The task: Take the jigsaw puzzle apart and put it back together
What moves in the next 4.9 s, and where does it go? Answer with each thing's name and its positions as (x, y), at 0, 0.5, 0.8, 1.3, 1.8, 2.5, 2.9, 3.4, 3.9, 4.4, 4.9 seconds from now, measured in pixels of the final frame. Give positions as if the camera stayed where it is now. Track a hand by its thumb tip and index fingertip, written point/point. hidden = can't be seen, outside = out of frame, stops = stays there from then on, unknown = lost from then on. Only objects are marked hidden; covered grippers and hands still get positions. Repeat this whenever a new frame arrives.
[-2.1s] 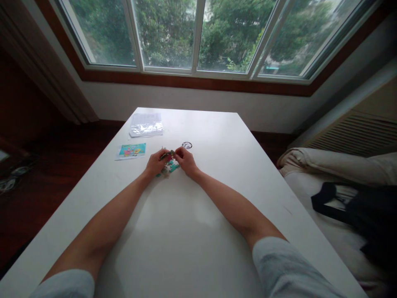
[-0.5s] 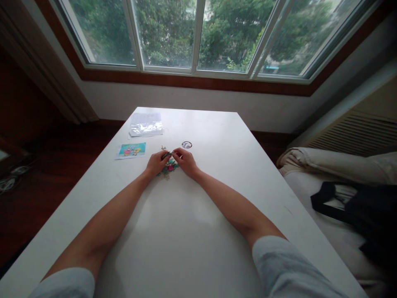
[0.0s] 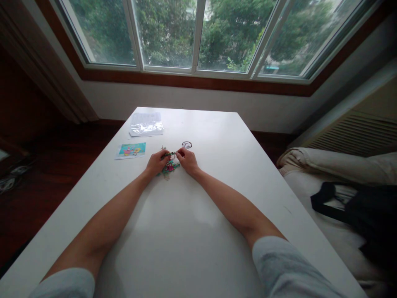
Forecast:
left hand: (170, 157)/(171, 156) (169, 155)/(170, 155) (169, 156)/(170, 155) (169, 155)/(169, 155) (170, 156)/(171, 155) (173, 160)/(173, 160) (169, 155)/(169, 154) (168, 154)/(169, 152) (169, 156)/(170, 152) (169, 157)/(170, 154) (163, 154)/(164, 152)

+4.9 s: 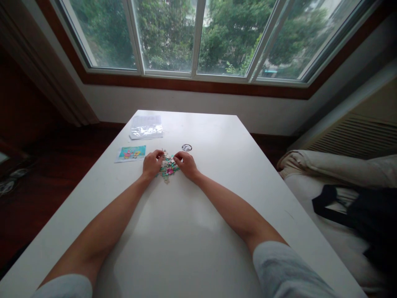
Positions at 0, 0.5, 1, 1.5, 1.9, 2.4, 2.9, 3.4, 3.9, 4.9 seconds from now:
left hand: (163, 156)/(165, 154) (168, 157)/(165, 149) (166, 155)/(168, 154) (164, 156)/(166, 153) (161, 154)/(163, 155) (153, 174)/(150, 166) (167, 164)/(168, 164) (170, 160)/(167, 164) (168, 161)/(166, 164) (165, 159)/(165, 160)
right hand: (176, 158)/(175, 160) (175, 157)/(175, 160) (173, 157)/(175, 161) (174, 158)/(174, 160) (171, 173)/(170, 167) (169, 168)/(170, 168) (172, 161)/(172, 161) (172, 159)/(172, 159) (174, 158)/(174, 158) (175, 157)/(174, 158)

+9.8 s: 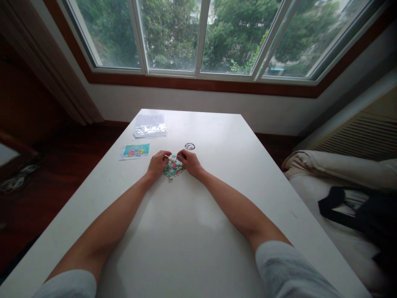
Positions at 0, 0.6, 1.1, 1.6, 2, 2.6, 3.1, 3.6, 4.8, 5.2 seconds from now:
left hand: (166, 158)/(172, 155) (170, 159)/(173, 158) (165, 158)/(168, 158) (164, 181)/(172, 167) (166, 176)/(171, 170) (161, 165)/(163, 168) (164, 160)/(164, 162) (165, 160)/(167, 160) stops
right hand: (178, 157)/(177, 157) (178, 158)/(177, 159) (179, 157)/(175, 156) (186, 153)/(184, 153) (182, 159)/(180, 160) (180, 160)/(177, 160) (177, 165)/(176, 166) (175, 171)/(173, 167) (176, 164)/(172, 160) (176, 163)/(174, 159)

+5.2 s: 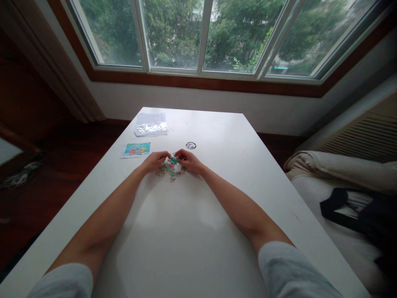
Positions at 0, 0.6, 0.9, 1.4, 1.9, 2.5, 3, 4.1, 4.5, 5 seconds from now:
left hand: (165, 158)/(171, 159) (171, 157)/(171, 159) (173, 158)/(172, 159) (174, 160)/(172, 162) (173, 158)/(173, 159) (169, 154)/(169, 156) (170, 160)/(173, 154) (169, 157)/(170, 157) (163, 171)/(166, 163) (164, 167)/(166, 164)
right hand: (178, 162)/(175, 157) (177, 158)/(176, 157) (176, 160)/(175, 155) (179, 159)/(176, 155) (176, 158)/(176, 159) (175, 161)/(176, 161) (177, 161)/(178, 154) (179, 157)/(177, 157) (178, 158)/(176, 159) (171, 177)/(170, 161)

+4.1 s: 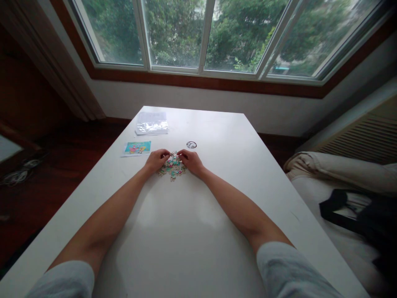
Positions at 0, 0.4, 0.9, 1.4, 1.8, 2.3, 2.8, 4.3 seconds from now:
left hand: (169, 156)/(171, 156) (163, 170)/(166, 162) (165, 165)/(167, 163) (168, 163)/(167, 163) (167, 162)/(166, 163) (167, 161)/(165, 162) (163, 160)/(162, 160) (168, 171)/(168, 161)
right hand: (180, 156)/(177, 156) (178, 157)/(177, 158) (172, 176)/(170, 160) (174, 166)/(173, 163) (176, 158)/(177, 159) (178, 159)/(176, 159) (178, 155)/(175, 152) (177, 158)/(173, 157)

